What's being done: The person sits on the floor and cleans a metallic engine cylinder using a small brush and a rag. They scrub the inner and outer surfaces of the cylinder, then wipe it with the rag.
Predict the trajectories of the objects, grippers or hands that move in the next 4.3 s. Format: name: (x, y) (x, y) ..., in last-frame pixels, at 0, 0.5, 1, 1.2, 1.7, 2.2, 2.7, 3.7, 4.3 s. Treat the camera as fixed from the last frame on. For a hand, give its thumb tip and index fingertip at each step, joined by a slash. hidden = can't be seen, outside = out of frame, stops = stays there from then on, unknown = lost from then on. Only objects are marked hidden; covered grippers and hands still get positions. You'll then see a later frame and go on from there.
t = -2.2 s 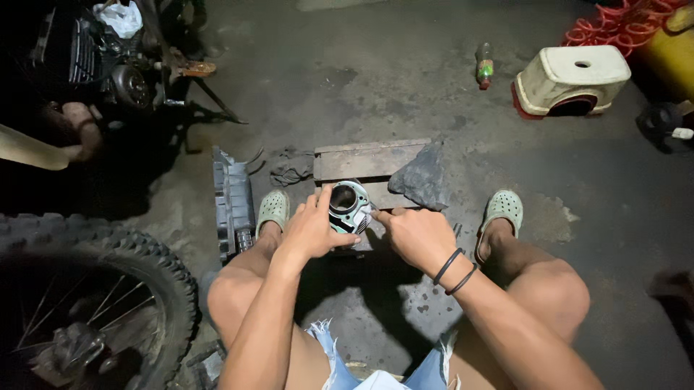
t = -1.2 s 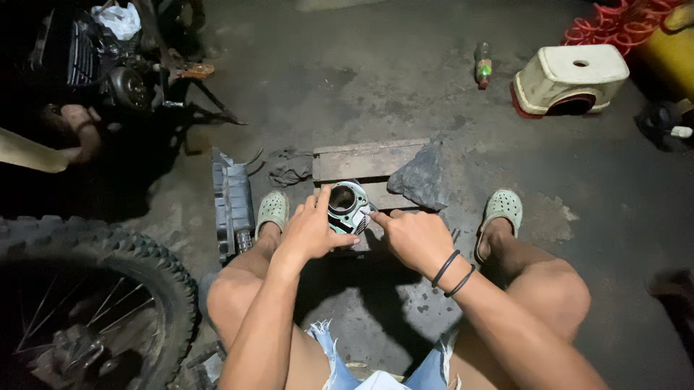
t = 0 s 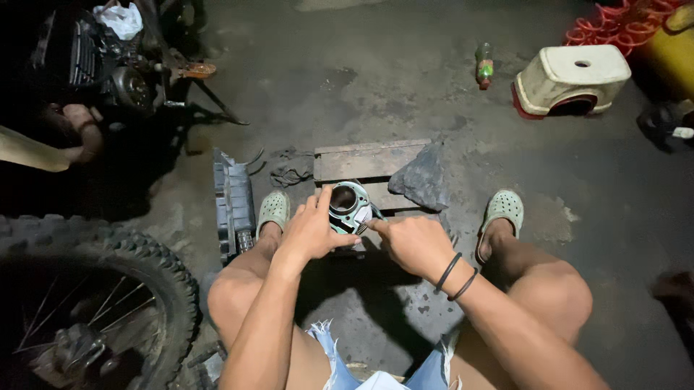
thin metal cleaning tool with black handle: (365, 223) (370, 221) (372, 212) (372, 217) (373, 211) (373, 217) (369, 224) (373, 213) (368, 224)

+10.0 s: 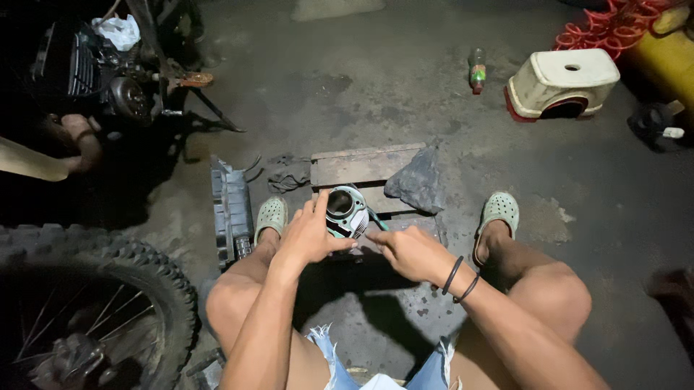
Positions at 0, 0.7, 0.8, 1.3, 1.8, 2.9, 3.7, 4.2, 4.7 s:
thin metal cleaning tool with black handle: (364, 233) (365, 235) (366, 232) (364, 233) (367, 232) (370, 227) (374, 220) stops
right hand: (385, 246)/(373, 243) (383, 249)/(375, 248) (384, 245)/(374, 241) (383, 249)/(372, 243) (387, 246)/(376, 242) (388, 238)/(377, 232) (387, 231)/(376, 223) stops

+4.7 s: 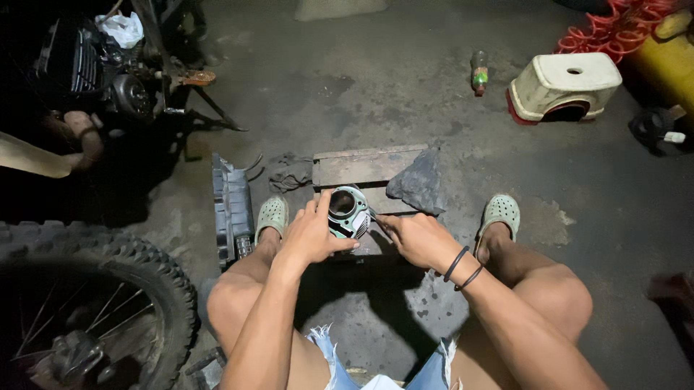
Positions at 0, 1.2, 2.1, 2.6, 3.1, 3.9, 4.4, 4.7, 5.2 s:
thin metal cleaning tool with black handle: (378, 223) (373, 223) (373, 223) (375, 219) (378, 221) (373, 224) (374, 226) (370, 237) (369, 236)
right hand: (392, 231)/(380, 221) (388, 232)/(377, 228) (389, 231)/(376, 226) (386, 230)/(378, 223) (389, 227)/(378, 219) (384, 237)/(379, 235) (383, 234)/(383, 240) (378, 246)/(380, 257) (377, 240)/(373, 242)

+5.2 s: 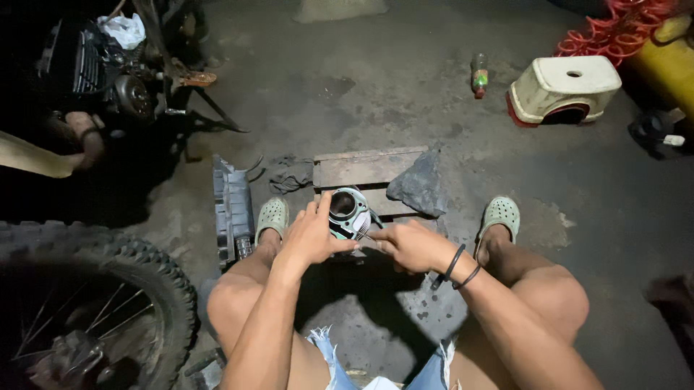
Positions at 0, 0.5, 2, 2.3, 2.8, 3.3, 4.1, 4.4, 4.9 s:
thin metal cleaning tool with black handle: (370, 237) (371, 237) (370, 235) (371, 228) (369, 234) (371, 231) (379, 227) (378, 229) (403, 242)
left hand: (359, 247)/(329, 193) (358, 246)/(331, 193) (359, 245)/(330, 193) (360, 247)/(330, 193) (360, 246)/(330, 195) (359, 246)/(331, 194) (361, 248)/(335, 186) (361, 228)/(364, 220) (345, 216)/(346, 214)
right hand: (377, 241)/(373, 243) (376, 238)/(374, 245) (380, 238)/(379, 246) (378, 235)/(377, 236) (381, 240)/(380, 244) (380, 241)/(379, 247) (387, 230)/(386, 236) (386, 233)/(394, 241) (423, 276)/(396, 242)

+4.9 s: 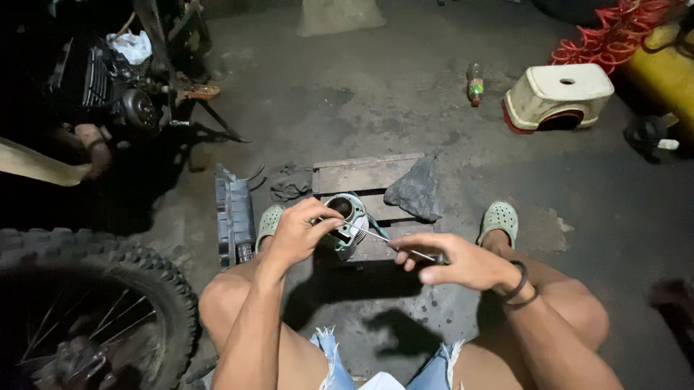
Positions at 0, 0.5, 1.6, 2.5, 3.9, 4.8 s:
thin metal cleaning tool with black handle: (397, 245) (402, 242) (411, 243) stops
left hand: (341, 221)/(342, 219) (343, 226)/(341, 220) (347, 254)/(330, 198) stops
right hand: (416, 278)/(391, 246) (426, 258)/(413, 244) (433, 253)/(425, 247) (425, 258)/(418, 249) stops

